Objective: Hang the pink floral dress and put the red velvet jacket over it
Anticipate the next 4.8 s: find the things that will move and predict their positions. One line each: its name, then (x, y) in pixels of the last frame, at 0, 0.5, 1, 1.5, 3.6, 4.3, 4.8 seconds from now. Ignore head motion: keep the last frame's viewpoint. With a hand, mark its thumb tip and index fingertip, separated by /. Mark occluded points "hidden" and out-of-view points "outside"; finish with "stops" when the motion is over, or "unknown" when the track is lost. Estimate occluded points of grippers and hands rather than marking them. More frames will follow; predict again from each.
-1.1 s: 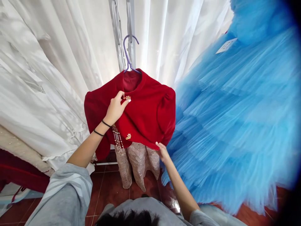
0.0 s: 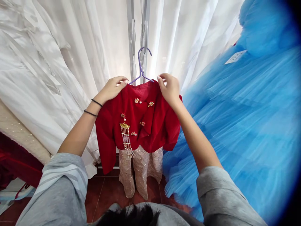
pink floral dress: (140, 166) (140, 166) (140, 166) (140, 166) (139, 147) stops
right hand: (156, 78)/(156, 85) (144, 106)/(145, 111) (161, 146)/(162, 145) (167, 142)/(169, 144) unknown

